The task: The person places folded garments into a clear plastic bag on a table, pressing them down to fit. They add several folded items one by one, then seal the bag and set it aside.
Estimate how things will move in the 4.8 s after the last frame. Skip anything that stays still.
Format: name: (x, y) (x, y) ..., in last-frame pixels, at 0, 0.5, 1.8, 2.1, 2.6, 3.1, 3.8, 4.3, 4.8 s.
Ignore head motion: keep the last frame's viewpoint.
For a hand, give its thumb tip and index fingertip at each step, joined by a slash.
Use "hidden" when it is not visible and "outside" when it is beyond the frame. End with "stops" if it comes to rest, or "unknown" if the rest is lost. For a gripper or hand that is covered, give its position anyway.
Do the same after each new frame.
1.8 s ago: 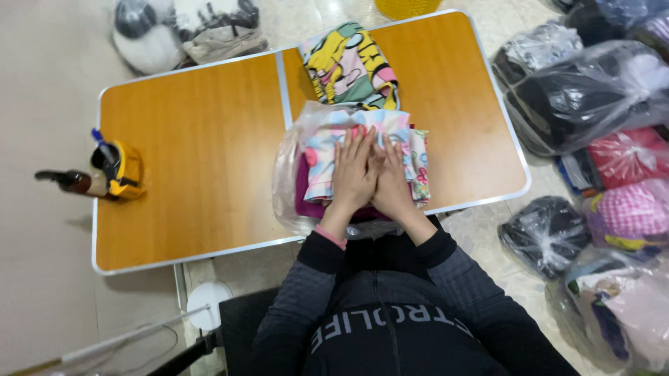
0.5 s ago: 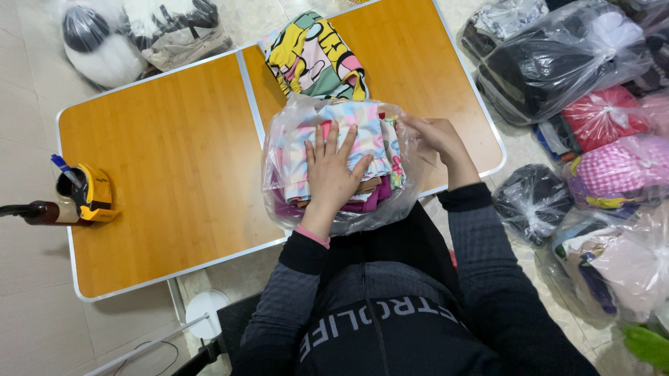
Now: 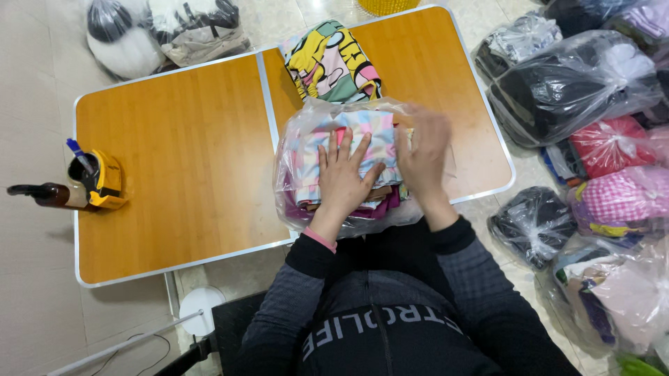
open clear plastic bag of folded clothes: (355, 169) (344, 169) (349, 181) stops
left hand: (379, 167)/(367, 135) (280, 120)/(275, 108) (349, 156)/(345, 132) (353, 158)/(349, 133) (353, 157)/(348, 132) (355, 159)/(348, 130) (380, 158)/(361, 123) (383, 161)/(364, 127) (385, 164)/(368, 129)
right hand: (399, 131)/(407, 110) (335, 169)/(349, 135) (353, 162)/(357, 131) (355, 165)/(357, 137) (354, 166)/(355, 138) (356, 167)/(355, 141) (360, 80)/(372, 85) (335, 83)/(357, 84) (333, 68)/(355, 69)

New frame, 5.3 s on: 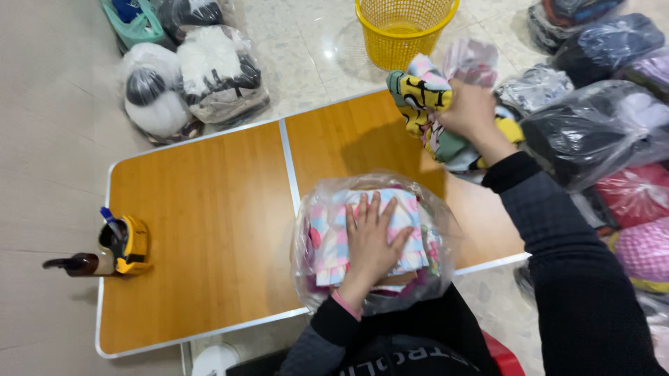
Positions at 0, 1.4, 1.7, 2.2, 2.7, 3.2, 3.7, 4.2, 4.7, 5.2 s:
yellow cartoon-print folded garment: (447, 117) (382, 244) (380, 247) (379, 242) (379, 240) (380, 239) stops
left hand: (409, 230)/(392, 200) (311, 256)/(283, 233) (371, 215)/(358, 189) (359, 215)/(356, 196) (364, 215)/(356, 194) stops
right hand: (432, 113)/(445, 91) (351, 235)/(349, 202) (356, 244)/(356, 207) (357, 248)/(362, 214) (376, 232)/(365, 217) stops

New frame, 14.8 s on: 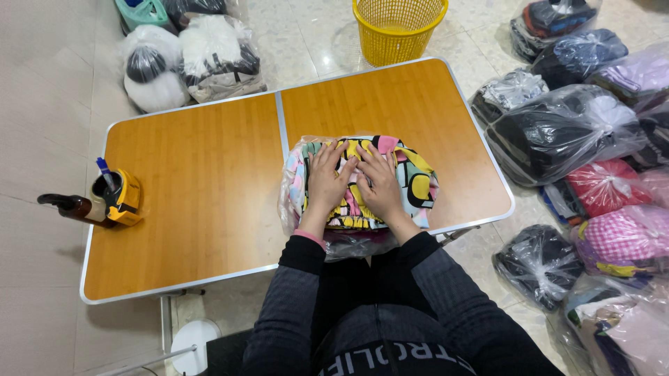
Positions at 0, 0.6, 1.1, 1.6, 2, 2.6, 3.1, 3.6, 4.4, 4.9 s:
left hand: (355, 161)/(346, 144) (356, 174)/(348, 152) (360, 189)/(344, 163) (361, 191)/(343, 164) (360, 189)/(343, 162) (352, 170)/(338, 148) (350, 176)/(335, 151) stops
right hand: (359, 175)/(354, 163) (360, 175)/(351, 158) (371, 176)/(379, 150) (437, 212)/(439, 199) (426, 208)/(421, 201) (367, 169)/(380, 137) (353, 173)/(356, 149) stops

